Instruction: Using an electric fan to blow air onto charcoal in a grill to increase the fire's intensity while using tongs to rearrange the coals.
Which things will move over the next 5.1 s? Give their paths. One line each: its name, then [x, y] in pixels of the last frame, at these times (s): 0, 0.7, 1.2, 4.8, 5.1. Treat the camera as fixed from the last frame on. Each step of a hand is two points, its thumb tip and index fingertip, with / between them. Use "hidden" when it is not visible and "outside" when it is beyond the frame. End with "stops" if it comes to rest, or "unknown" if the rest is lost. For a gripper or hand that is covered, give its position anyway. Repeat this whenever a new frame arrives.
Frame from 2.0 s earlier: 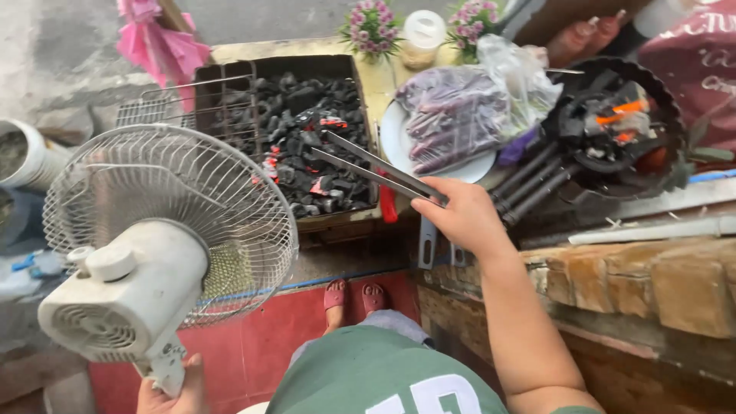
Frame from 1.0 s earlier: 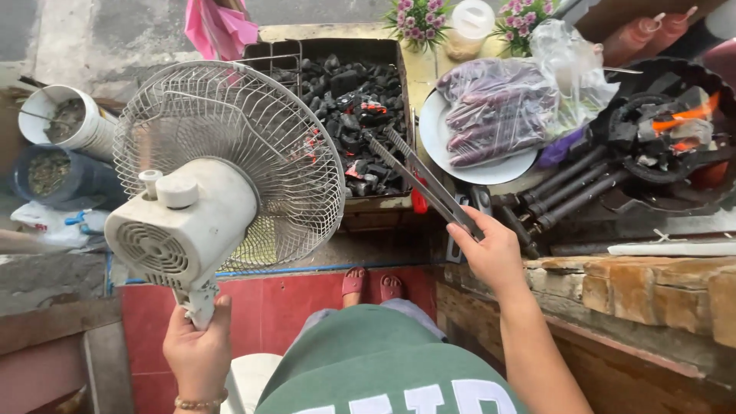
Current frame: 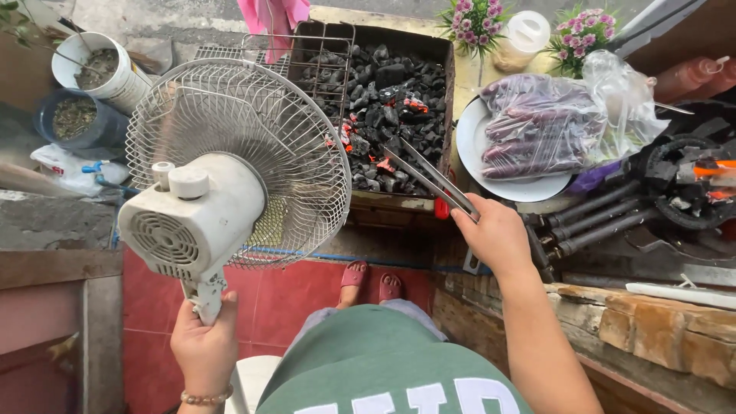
white electric fan: [224, 190] [227, 191] [223, 191] [238, 150] [227, 160]
metal tongs: [431, 181] [438, 197] [437, 180] [602, 157] [464, 131]
left hand: [231, 293]/[225, 301] [231, 292]/[226, 301] [229, 293]/[223, 301] [236, 255]/[225, 256] [224, 263]/[215, 268]
right hand: [458, 213]/[462, 202] [470, 223]/[476, 210] [467, 215]/[474, 198] [591, 202]/[586, 196] [494, 174]/[497, 160]

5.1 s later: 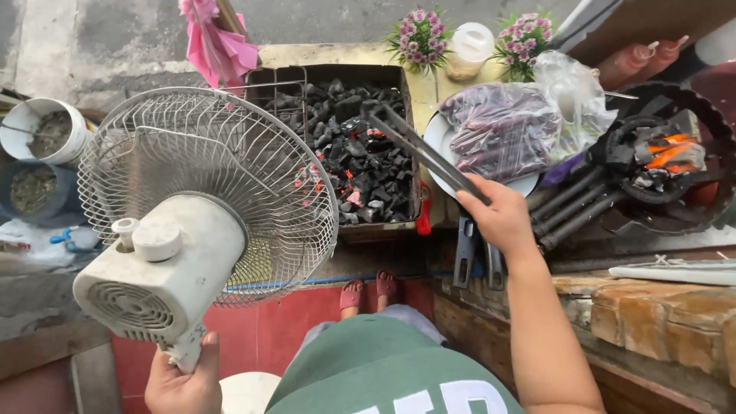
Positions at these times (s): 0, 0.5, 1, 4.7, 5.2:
white electric fan: [195, 228] [178, 247] [182, 244] hidden hidden
metal tongs: [428, 155] [369, 138] [359, 127] [625, 183] [625, 192]
left hand: [210, 335]/[202, 342] [205, 353]/[195, 357] [206, 349]/[192, 347] unknown
right hand: [464, 193]/[464, 178] [400, 157]/[403, 146] [392, 149]/[398, 132] [594, 210]/[607, 217] [602, 215]/[605, 219]

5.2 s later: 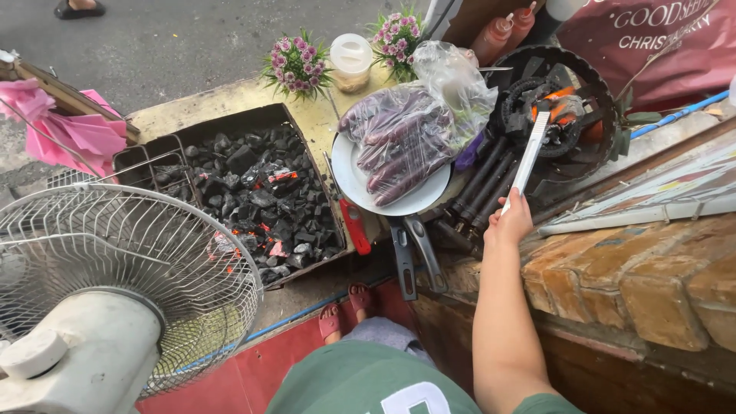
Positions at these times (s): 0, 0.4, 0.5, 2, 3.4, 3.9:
white electric fan: hidden hidden [117, 319] [94, 366] [89, 361] [93, 357]
metal tongs: [527, 161] [487, 164] [482, 166] [281, 221] [291, 254] [291, 253]
right hand: [515, 188]/[520, 189] [490, 208]/[484, 214] [487, 212]/[482, 217] [330, 246]/[326, 219] [335, 272]/[328, 246] [333, 273]/[329, 247]

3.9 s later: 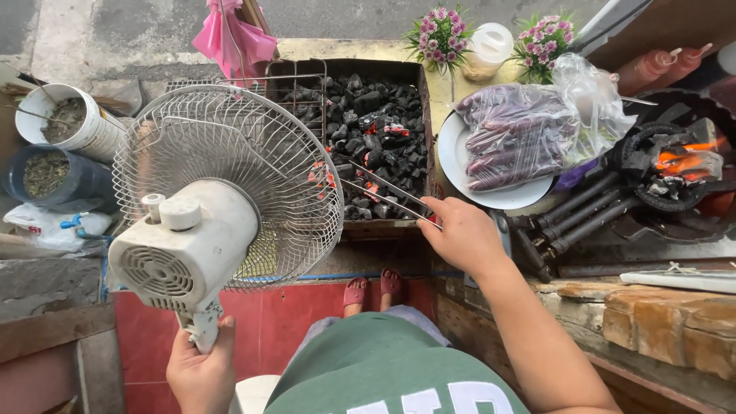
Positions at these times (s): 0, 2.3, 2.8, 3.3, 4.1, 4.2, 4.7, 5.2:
white electric fan: [210, 210] hidden hidden [221, 206] [218, 246] [213, 246] [208, 251] [213, 246]
metal tongs: [391, 192] [656, 184] [662, 192] [677, 174] [411, 208] [402, 206] [368, 197] [373, 200]
right hand: [423, 223]/[424, 200] [620, 203]/[626, 214] [621, 204]/[625, 214] [628, 211]/[634, 210] [448, 243]/[448, 221] [437, 240]/[437, 217] [399, 223]/[397, 199] [406, 225]/[403, 202]

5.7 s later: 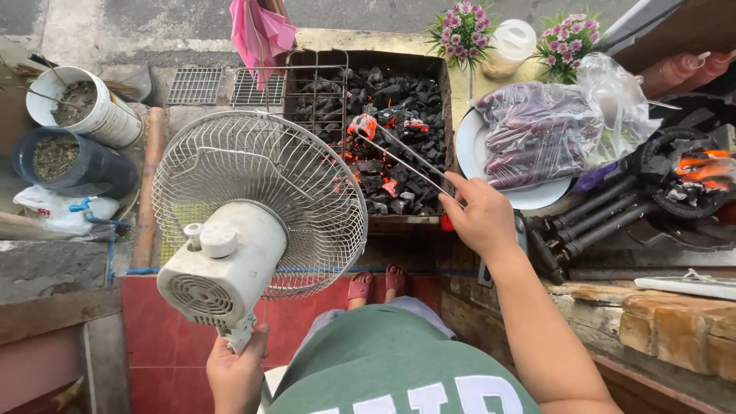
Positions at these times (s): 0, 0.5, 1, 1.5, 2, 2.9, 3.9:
white electric fan: [245, 230] [246, 228] [245, 227] [243, 228] [254, 218] [253, 212] [320, 221]
metal tongs: [408, 162] [412, 146] [396, 150] [450, 146] [447, 169] [504, 159] [534, 184]
left hand: [263, 326]/[258, 338] [264, 327]/[260, 337] [264, 325]/[259, 335] [262, 325]/[258, 335] [267, 318]/[260, 330] [270, 313]/[263, 324] [320, 320]/[311, 333]
right hand: [445, 197]/[446, 175] [444, 175]/[446, 155] [427, 178]/[429, 159] [474, 185]/[480, 169] [475, 203]/[481, 187] [529, 215]/[528, 201] [551, 249]/[547, 231]

